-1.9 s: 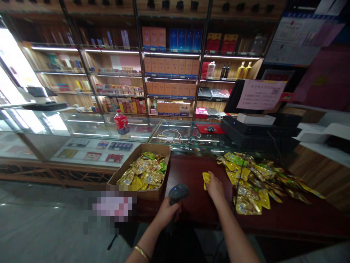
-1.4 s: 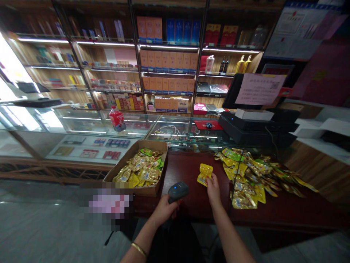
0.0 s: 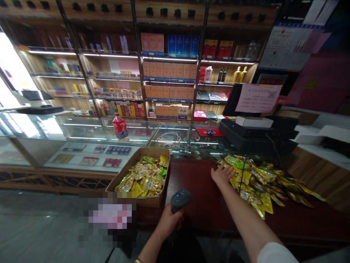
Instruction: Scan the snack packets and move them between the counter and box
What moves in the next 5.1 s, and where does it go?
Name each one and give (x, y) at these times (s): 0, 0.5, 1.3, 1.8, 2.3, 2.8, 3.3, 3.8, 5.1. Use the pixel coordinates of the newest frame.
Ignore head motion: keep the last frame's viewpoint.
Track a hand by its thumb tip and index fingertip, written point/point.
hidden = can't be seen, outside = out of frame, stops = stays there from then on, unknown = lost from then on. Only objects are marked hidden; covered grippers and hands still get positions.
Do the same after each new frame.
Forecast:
yellow snack packet: hidden (204, 183) (201, 186) (202, 185) (164, 163) stops
yellow snack packet: hidden (227, 174) (227, 174) (227, 174) (227, 174) (204, 184) (204, 185) (203, 184) (198, 187)
right hand: (211, 166)/(222, 163) (199, 189)/(202, 180) (207, 190)/(207, 190) (205, 184)/(207, 180) (192, 160)/(197, 155) (204, 185)/(202, 179) (202, 187)/(210, 175) (202, 187)/(211, 174) (198, 191)/(201, 177)

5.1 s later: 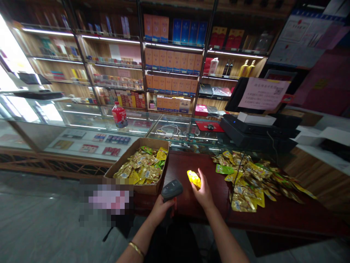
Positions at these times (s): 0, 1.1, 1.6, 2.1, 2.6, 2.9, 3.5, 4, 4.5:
yellow snack packet: (194, 178) (195, 178) (165, 148) (160, 152) (160, 152) (160, 152) (160, 152) hidden hidden
green snack packet: (225, 169) (225, 169) (225, 169) (213, 169) (201, 174) (200, 173) (200, 173) (164, 142) (143, 148)
right hand: (194, 182)/(197, 170) (196, 180)/(199, 172) (173, 146)/(177, 141) (203, 172)/(205, 167) (199, 180)/(199, 171) (200, 180)/(197, 171) (199, 180)/(198, 171) (170, 148)/(172, 138) (205, 164)/(212, 159)

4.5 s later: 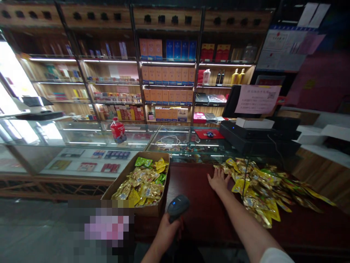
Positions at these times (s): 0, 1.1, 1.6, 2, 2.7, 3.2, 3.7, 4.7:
gold foil snack packet: hidden (205, 186) (205, 187) (186, 177) hidden hidden hidden hidden
gold foil snack packet: hidden (221, 174) (221, 174) (221, 174) (219, 173) (201, 190) stops
left hand: (183, 218)/(180, 225) (181, 216)/(180, 219) (182, 216)/(180, 224) (182, 215)/(181, 223) (181, 215)/(179, 222) (182, 218)/(183, 218) (182, 216)/(183, 214) (182, 217)/(181, 224)
right hand: (209, 174)/(216, 169) (204, 193)/(204, 181) (204, 193)/(204, 180) (187, 181)/(193, 167) (213, 174)/(214, 172) (205, 192)/(210, 180) (204, 194)/(207, 181) (204, 196)/(205, 190)

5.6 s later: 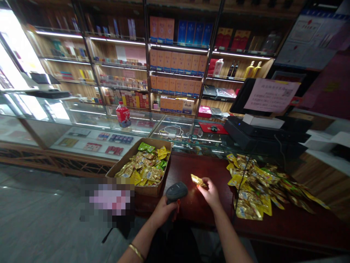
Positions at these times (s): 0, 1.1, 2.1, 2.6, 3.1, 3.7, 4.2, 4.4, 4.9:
yellow snack packet: (235, 180) (235, 180) (235, 180) (235, 180) (224, 181) (199, 182) (205, 179) stops
right hand: (199, 185)/(201, 182) (197, 186)/(198, 181) (206, 182)/(207, 179) (174, 153)/(175, 147) (207, 181)/(215, 175) (198, 185)/(202, 175) (206, 185)/(207, 176) stops

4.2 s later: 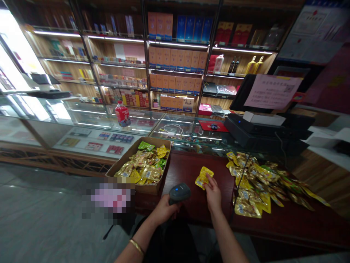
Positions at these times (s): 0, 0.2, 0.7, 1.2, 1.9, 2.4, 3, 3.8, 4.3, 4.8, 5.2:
yellow snack packet: (204, 178) (204, 177) (205, 178) (163, 148) (162, 151) (162, 151) (162, 151) (162, 151) (162, 151) hidden hidden
gold foil snack packet: hidden hidden hidden hidden hidden (221, 179) (206, 179) (205, 179) (200, 182) (191, 170) hidden
right hand: (205, 183)/(206, 174) (205, 183)/(206, 174) (205, 182)/(208, 174) (170, 148)/(174, 139) (241, 200)/(246, 196) (226, 182)/(229, 176) (208, 180)/(212, 177) (208, 182)/(213, 181) (203, 184)/(207, 181) (193, 170)/(194, 167) (193, 158)/(196, 154)

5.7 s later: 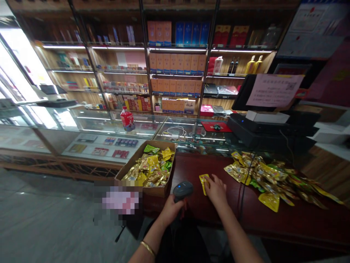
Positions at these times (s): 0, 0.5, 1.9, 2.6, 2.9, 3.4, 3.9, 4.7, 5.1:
yellow snack packet: (205, 183) (211, 181) (160, 163) (160, 163) (160, 163) (160, 163) (160, 163) (160, 163) hidden
gold foil snack packet: (236, 173) (236, 173) (236, 173) (206, 183) (205, 183) (213, 179) (211, 179) (202, 177) hidden
right hand: (207, 183)/(206, 178) (209, 181)/(218, 172) (189, 155)/(192, 148) (210, 183)/(214, 177) (208, 185)/(209, 181) (212, 182)/(215, 178) (212, 184)/(214, 178) (203, 176)/(203, 172) (185, 152)/(188, 147)

